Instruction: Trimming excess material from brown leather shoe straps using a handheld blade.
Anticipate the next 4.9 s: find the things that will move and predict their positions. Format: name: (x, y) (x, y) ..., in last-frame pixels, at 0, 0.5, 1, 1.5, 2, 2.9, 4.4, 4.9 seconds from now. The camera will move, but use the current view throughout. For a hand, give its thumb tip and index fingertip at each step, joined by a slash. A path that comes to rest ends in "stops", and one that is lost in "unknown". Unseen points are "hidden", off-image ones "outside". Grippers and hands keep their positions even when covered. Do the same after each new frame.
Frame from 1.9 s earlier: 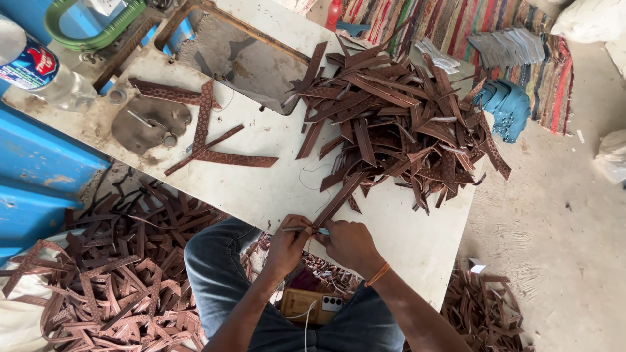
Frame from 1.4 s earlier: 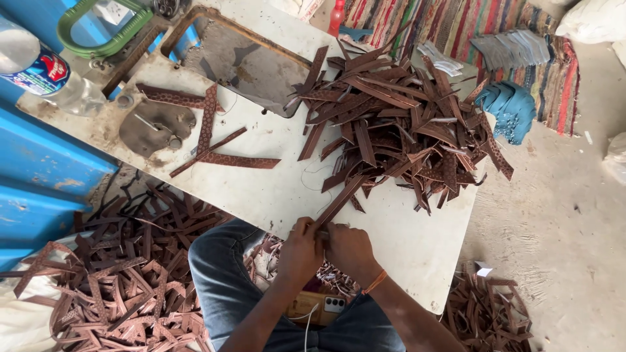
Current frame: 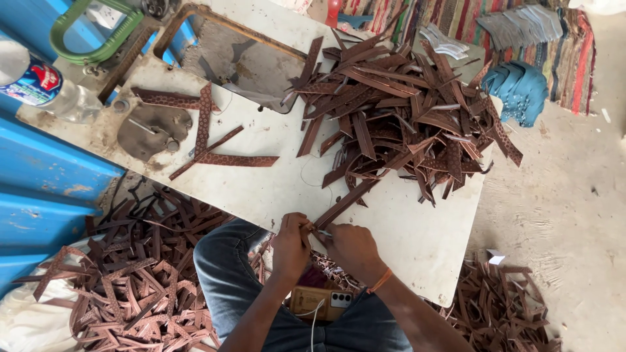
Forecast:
small blue-handled blade: (324, 233) (326, 230) (335, 238) (329, 234) (328, 233) (328, 237) (331, 241) (318, 232)
right hand: (323, 236)/(328, 233) (327, 239)/(334, 230) (333, 244)/(345, 238) (327, 238)/(339, 239) (325, 236)/(337, 237) (329, 245)/(336, 239) (328, 244)/(339, 233) (319, 238)/(325, 226)

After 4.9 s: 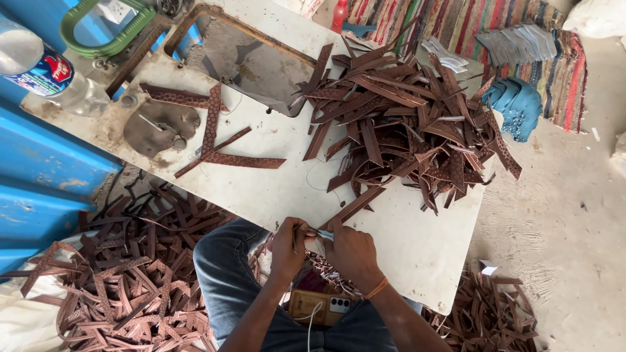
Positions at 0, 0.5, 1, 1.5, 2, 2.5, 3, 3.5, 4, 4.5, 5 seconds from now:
brown V-shaped leather strap: (349, 210) (345, 212) (364, 237) hidden hidden hidden hidden hidden hidden hidden hidden
brown V-shaped leather strap: (316, 77) (316, 77) (316, 77) (316, 77) (322, 80) (294, 95) (320, 210) (320, 214) (325, 210) (332, 214) (332, 213)
small blue-handled blade: (324, 235) (334, 238) (358, 263) (345, 247) (365, 246) (365, 248) (408, 241) (350, 251) (349, 230) (353, 239) (338, 238)
left hand: (304, 224)/(305, 227) (298, 226)/(303, 227) (229, 257)/(238, 257) (306, 261)/(310, 257) (308, 92)/(299, 86) (278, 111)/(277, 106) (298, 236)/(308, 222) (319, 235)/(317, 229) (326, 240)/(320, 231) (322, 235)/(322, 232) (322, 235)/(321, 232)
right hand: (325, 241)/(331, 229) (330, 243)/(341, 232) (346, 267)/(348, 255) (336, 249)/(334, 238) (355, 242)/(354, 242) (354, 244)/(352, 246) (399, 234)/(393, 234) (345, 256)/(349, 238) (336, 230)/(343, 234) (341, 244)/(352, 236) (338, 243)/(348, 243)

